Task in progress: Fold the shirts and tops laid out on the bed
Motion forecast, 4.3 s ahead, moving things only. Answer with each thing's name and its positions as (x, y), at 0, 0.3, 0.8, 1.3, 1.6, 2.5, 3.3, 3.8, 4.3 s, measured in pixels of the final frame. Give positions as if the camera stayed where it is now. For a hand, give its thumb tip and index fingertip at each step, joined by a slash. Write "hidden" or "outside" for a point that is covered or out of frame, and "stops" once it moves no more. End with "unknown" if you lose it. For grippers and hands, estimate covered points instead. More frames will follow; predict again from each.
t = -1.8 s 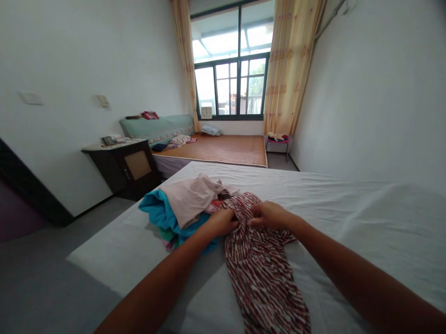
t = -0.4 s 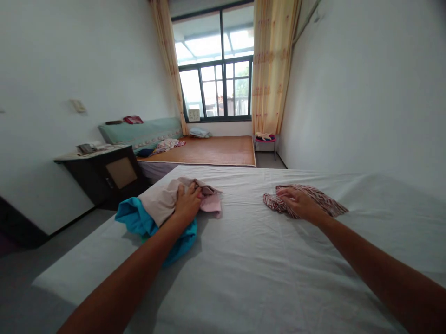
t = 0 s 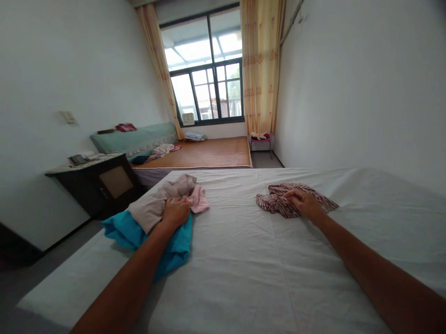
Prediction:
red and white striped top: (293, 200) (292, 200) (292, 198) (286, 191) (278, 198) (281, 195) (274, 195) (268, 206) (271, 206)
left hand: (188, 205)/(191, 203) (205, 203)/(206, 199) (272, 208)/(275, 199) (215, 165)/(214, 165) (239, 183)/(239, 180) (244, 180)/(245, 185) (259, 193)/(258, 195) (229, 184)/(229, 180) (248, 206)/(251, 206)

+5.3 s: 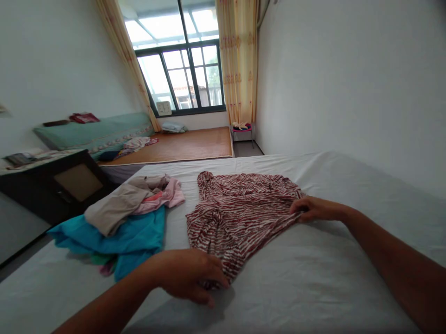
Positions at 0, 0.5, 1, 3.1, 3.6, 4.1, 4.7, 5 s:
red and white striped top: (240, 213) (241, 217) (242, 218) (234, 124) (240, 220) (239, 197) (240, 191) (241, 192)
left hand: (213, 321)/(232, 299) (216, 220)/(224, 218) (198, 290)/(218, 264) (158, 92)/(159, 93) (167, 255)/(177, 256) (183, 199)/(185, 204) (180, 221)/(194, 216) (178, 209)/(186, 209)
right hand: (300, 221)/(292, 218) (295, 214)/(292, 213) (303, 219)/(296, 213) (316, 92)/(314, 93) (339, 239)/(331, 240) (310, 188)/(307, 190) (295, 206)/(303, 207) (304, 194)/(308, 194)

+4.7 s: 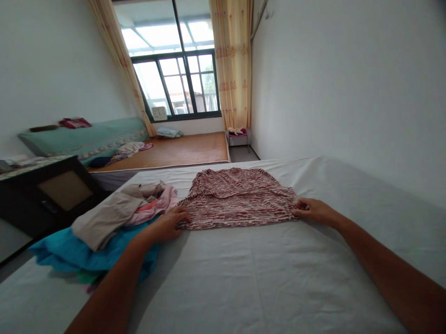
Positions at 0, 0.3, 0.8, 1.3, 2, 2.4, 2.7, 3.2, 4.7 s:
red and white striped top: (237, 198) (238, 198) (240, 210) (235, 210) (236, 209) (234, 211) (233, 210) (232, 209) (243, 215)
left hand: (175, 231)/(190, 224) (173, 218)/(182, 217) (188, 223)/(194, 223) (193, 218)/(193, 217) (183, 209)/(182, 210) (183, 202)/(183, 203) (172, 205)/(176, 200) (187, 200)/(189, 202) (198, 169)/(198, 171)
right hand: (292, 212)/(300, 212) (301, 199)/(305, 199) (308, 196)/(307, 196) (292, 208)/(287, 200) (294, 209)/(289, 202) (294, 209)/(288, 202) (294, 209)/(288, 202) (293, 208)/(286, 201) (266, 169)/(266, 170)

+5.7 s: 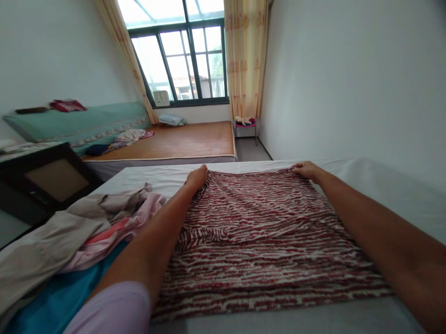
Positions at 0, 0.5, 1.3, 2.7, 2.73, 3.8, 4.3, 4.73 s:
red and white striped top: (261, 237) (269, 253) (255, 251) (259, 257) (259, 258) (265, 266) (265, 268) (269, 268)
left hand: (208, 171)/(208, 172) (203, 230)/(204, 227) (173, 209)/(172, 207) (140, 294)/(138, 293) (138, 299)/(138, 296) (120, 320)/(135, 308) (155, 265)/(165, 249) (165, 253)/(176, 235)
right hand: (290, 172)/(291, 170) (347, 193)/(341, 197) (322, 238)/(309, 231) (322, 237)/(312, 231) (323, 237)/(313, 232) (318, 328)/(316, 321) outside/(326, 329) (312, 287)/(307, 285)

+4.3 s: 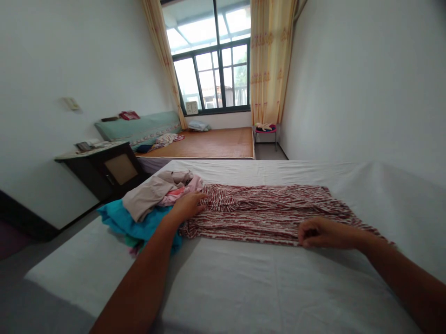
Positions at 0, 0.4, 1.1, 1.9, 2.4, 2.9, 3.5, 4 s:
red and white striped top: (268, 214) (271, 214) (269, 215) (259, 214) (243, 215) (243, 214) (237, 214) (236, 215)
left hand: (203, 208)/(207, 202) (210, 200)/(214, 195) (233, 220)/(238, 208) (232, 220)/(237, 209) (229, 219)/(236, 210) (256, 235)/(263, 227) (257, 228)/(267, 225) (264, 243)/(267, 238)
right hand: (306, 247)/(304, 248) (296, 223)/(295, 227) (337, 197)/(334, 199) (327, 193)/(326, 189) (266, 183)/(264, 184) (262, 186)/(259, 186) (312, 240)/(302, 237) (263, 201)/(259, 197)

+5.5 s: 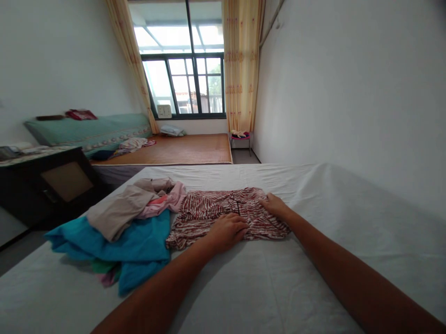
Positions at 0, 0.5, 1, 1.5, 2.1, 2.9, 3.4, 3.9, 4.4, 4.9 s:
red and white striped top: (226, 216) (238, 214) (257, 213) (241, 215) (243, 215) (242, 215) (245, 212) (246, 211) (280, 195) (356, 202)
left hand: (248, 232)/(251, 229) (246, 229)/(251, 227) (222, 203)/(227, 203) (220, 201)/(224, 201) (232, 218)/(235, 220) (233, 217)/(232, 204) (238, 232)/(234, 207) (237, 224)/(235, 207) (232, 216)/(233, 207) (233, 217)/(234, 208)
right hand: (259, 200)/(262, 200) (280, 194)/(276, 193) (274, 190)/(270, 185) (241, 185)/(240, 184) (244, 186)/(241, 186) (232, 200)/(227, 196) (258, 200)/(265, 205) (251, 204)/(249, 197) (289, 184)/(286, 180) (377, 188)/(378, 180)

